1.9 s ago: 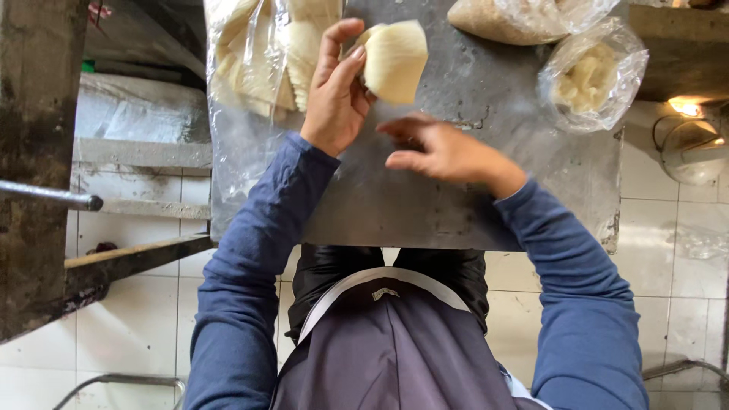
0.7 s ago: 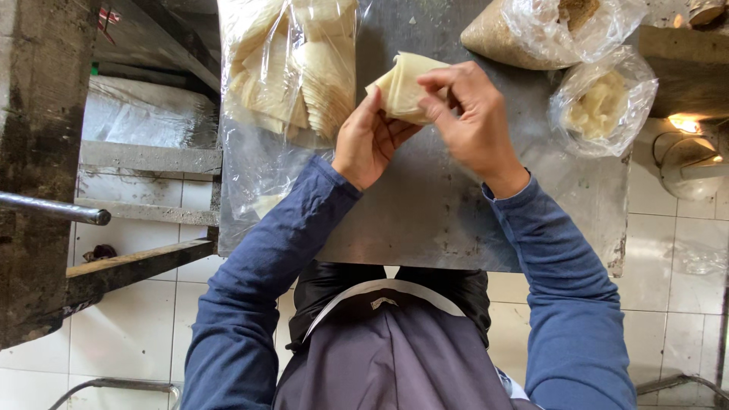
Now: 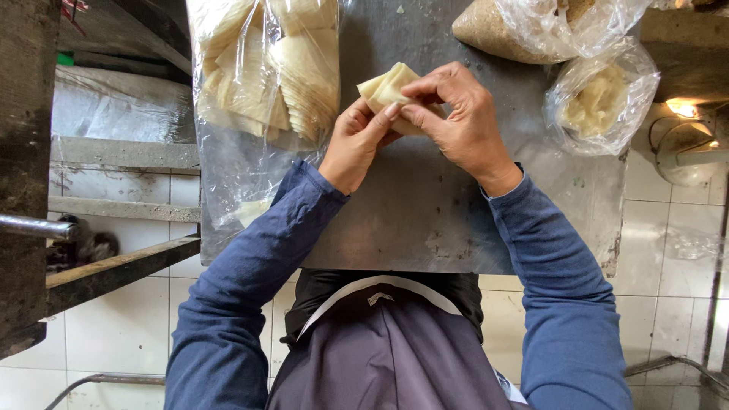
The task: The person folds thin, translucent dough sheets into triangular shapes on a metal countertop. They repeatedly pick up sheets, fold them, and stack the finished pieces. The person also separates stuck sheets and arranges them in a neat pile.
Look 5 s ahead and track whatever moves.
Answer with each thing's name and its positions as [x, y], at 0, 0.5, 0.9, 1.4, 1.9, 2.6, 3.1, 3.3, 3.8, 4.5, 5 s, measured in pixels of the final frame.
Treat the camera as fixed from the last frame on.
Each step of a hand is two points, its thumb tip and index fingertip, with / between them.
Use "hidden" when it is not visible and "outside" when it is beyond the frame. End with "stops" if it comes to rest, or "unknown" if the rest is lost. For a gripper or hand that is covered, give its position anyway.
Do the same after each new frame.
stack of folded dough sheets: [393, 96] [395, 105] [402, 123] [393, 116] [395, 115] [389, 107] [388, 115] stops
thin triangular dough sheet: hidden [424, 77] [453, 12] [388, 17] [388, 24] [395, 31] [395, 31] [395, 31] [395, 31] hidden hidden
thin triangular dough sheet: hidden hidden hidden hidden hidden hidden hidden [407, 99] [436, 42] [393, 19] [393, 25]
left hand: [391, 108]/[400, 93] [384, 104]/[395, 94] [391, 116]/[394, 106] [381, 110]/[385, 100] [382, 109]/[387, 98] [388, 112]/[391, 98] [389, 111]/[385, 98] stops
right hand: [407, 108]/[409, 90] [437, 70]/[434, 75] outside/[464, 6] [392, 45]/[389, 37] [401, 39]/[387, 16] [403, 116]/[404, 87] [405, 106]/[406, 94] [409, 90]/[406, 91] [448, 23]/[449, 33] [396, 48]/[392, 41] [391, 55]/[387, 45]

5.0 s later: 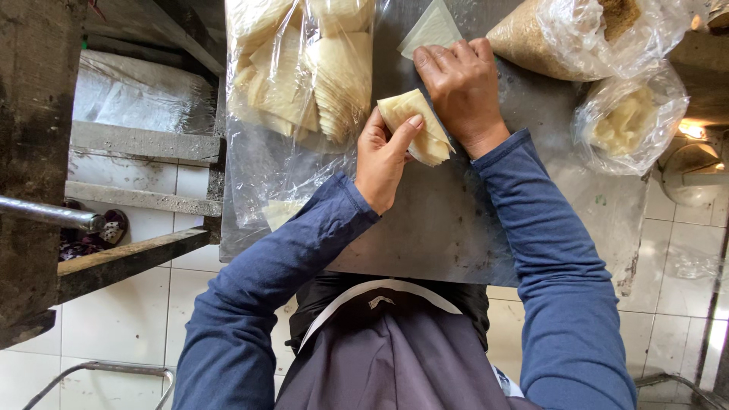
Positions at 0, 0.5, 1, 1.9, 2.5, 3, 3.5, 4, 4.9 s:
thin triangular dough sheet: hidden hidden hidden [439, 94] [419, 123] [489, 13] [440, 47] [433, 54] [433, 65]
left hand: [416, 119]/[414, 108] [415, 117]/[415, 106] [407, 111]/[413, 101] [408, 119]/[410, 107] [394, 113]/[405, 103] [409, 120]/[414, 112] [412, 122]/[416, 113] [412, 122]/[415, 113] [386, 113]/[409, 103]
right hand: [425, 64]/[422, 54] [437, 53]/[430, 43] [429, 126]/[431, 99] [452, 90]/[452, 82] [424, 127]/[424, 118] [482, 30]/[482, 29] [431, 78]/[428, 66] [427, 86]/[422, 72] [432, 135]/[435, 108]

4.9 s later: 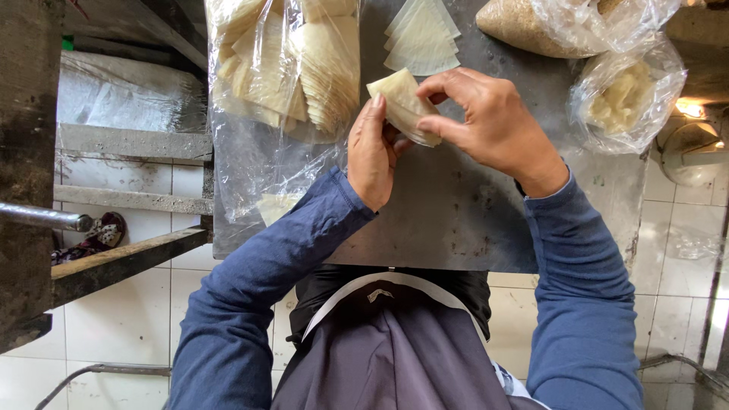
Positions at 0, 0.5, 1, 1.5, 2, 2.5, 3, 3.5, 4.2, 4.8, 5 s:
stack of folded dough sheets: [404, 106] [400, 113] [407, 118] [409, 127] [410, 127] [411, 125] [410, 118] [405, 122] [405, 131] stops
thin triangular dough sheet: hidden hidden [436, 85] [420, 47] [418, 49] [417, 53] [422, 55] [422, 55] hidden hidden hidden
thin triangular dough sheet: hidden hidden hidden hidden hidden hidden hidden [428, 111] [430, 51] [420, 57] [419, 58]
left hand: [376, 101]/[399, 90] [404, 108]/[402, 95] [405, 111]/[404, 98] [409, 117]/[405, 107] [410, 117]/[407, 105] [409, 117]/[409, 105] [404, 111]/[410, 96] [403, 111]/[403, 96] [408, 116]/[406, 106] stops
right hand: [423, 120]/[424, 92] [420, 125]/[421, 103] [449, 72]/[446, 71] [435, 56]/[428, 51] [419, 85]/[419, 74] [424, 79]/[415, 53] [423, 123]/[425, 93] [432, 110]/[423, 95] [458, 48]/[450, 38] [410, 98]/[408, 84] [407, 100]/[406, 86]

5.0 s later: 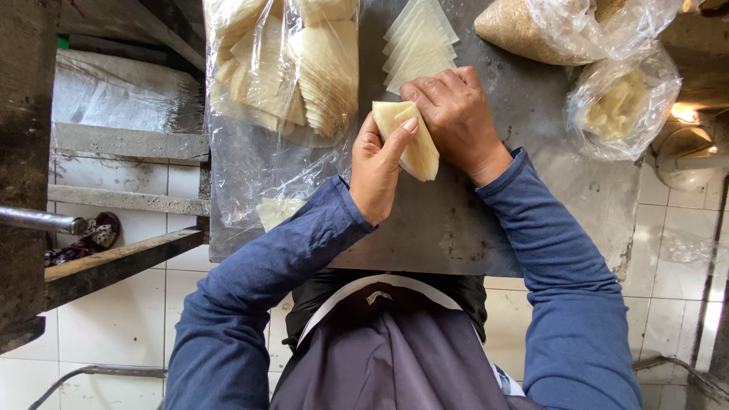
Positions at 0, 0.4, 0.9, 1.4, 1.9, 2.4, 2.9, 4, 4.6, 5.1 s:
stack of folded dough sheets: [408, 138] [406, 137] [412, 122] [411, 127] [409, 128] [410, 129] [407, 129] [448, 209] [448, 209] [439, 168]
thin triangular dough sheet: hidden hidden hidden hidden [431, 109] [427, 111] [440, 105] [423, 77] [426, 80] [425, 88]
left hand: [410, 122]/[408, 110] [409, 122]/[407, 110] [415, 121]/[413, 104] [415, 122]/[409, 105] [412, 119]/[409, 102] [412, 120]/[410, 103] [406, 120]/[407, 102] [457, 211]/[471, 196] [458, 210]/[470, 196] [441, 165]/[449, 143]
right hand: [408, 105]/[406, 90] [422, 94]/[408, 68] [428, 131]/[431, 106] [438, 116]/[432, 109] [435, 125]/[432, 114] [433, 129]/[433, 121] [452, 98]/[453, 98] [420, 107]/[412, 99] [418, 109]/[413, 102] [471, 63]/[461, 53]

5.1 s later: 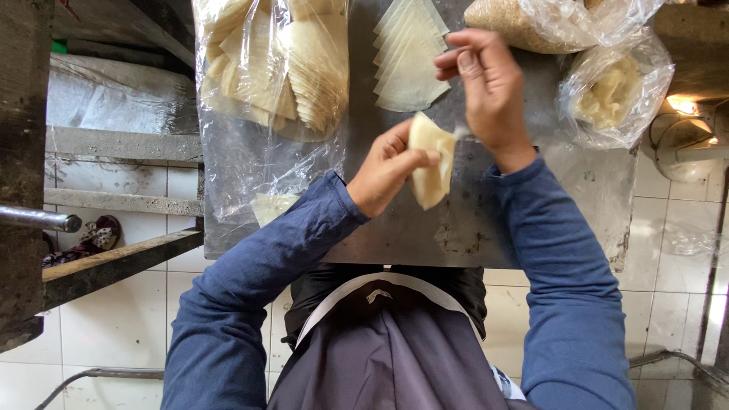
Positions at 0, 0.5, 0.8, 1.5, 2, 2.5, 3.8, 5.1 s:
stack of folded dough sheets: [431, 159] [402, 122] [436, 164] [440, 221] [439, 221] [440, 220] [419, 118] [437, 178]
thin triangular dough sheet: hidden [430, 92] [462, 66] [410, 76] [407, 81] [409, 84] stops
left hand: [433, 157]/[441, 135] [402, 115]/[404, 99] [438, 159]/[445, 136] [453, 228]/[460, 214] [452, 229]/[458, 216] [453, 227]/[459, 213] [412, 116]/[413, 101] [447, 171]/[446, 157]
right hand: [459, 52]/[449, 43] [430, 107]/[432, 88] [477, 55]/[482, 48] [411, 108]/[404, 94] [406, 118]/[396, 102] [403, 121]/[392, 103] [433, 109]/[434, 97] [489, 63]/[480, 72]

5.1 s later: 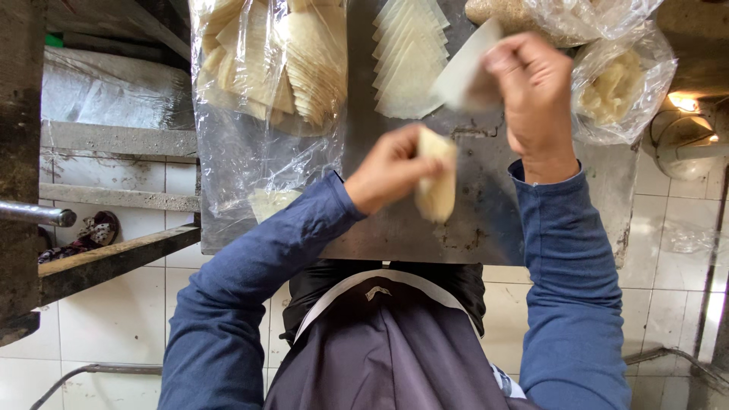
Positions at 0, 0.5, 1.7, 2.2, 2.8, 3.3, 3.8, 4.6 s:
stack of folded dough sheets: [435, 173] [436, 228] [420, 126] [409, 116] [404, 118] [405, 116] [397, 113] [354, 79]
thin triangular dough sheet: [468, 72] [406, 87] [411, 69] [411, 69] [411, 69] [411, 69] [411, 69] hidden
thin triangular dough sheet: hidden hidden hidden hidden hidden hidden [438, 87] [413, 94]
left hand: [445, 166]/[443, 152] [454, 230]/[451, 220] [415, 113]/[412, 109] [410, 109]/[408, 99] [409, 106]/[403, 100] [407, 105]/[402, 100] [394, 98]/[388, 91] [340, 66]/[331, 52]
right hand: [486, 56]/[478, 65] [412, 107]/[409, 93] [447, 96]/[450, 81] [420, 127]/[428, 102] [427, 114]/[424, 107] [427, 117]/[428, 109] [455, 80]/[452, 77] [415, 130]/[404, 117]

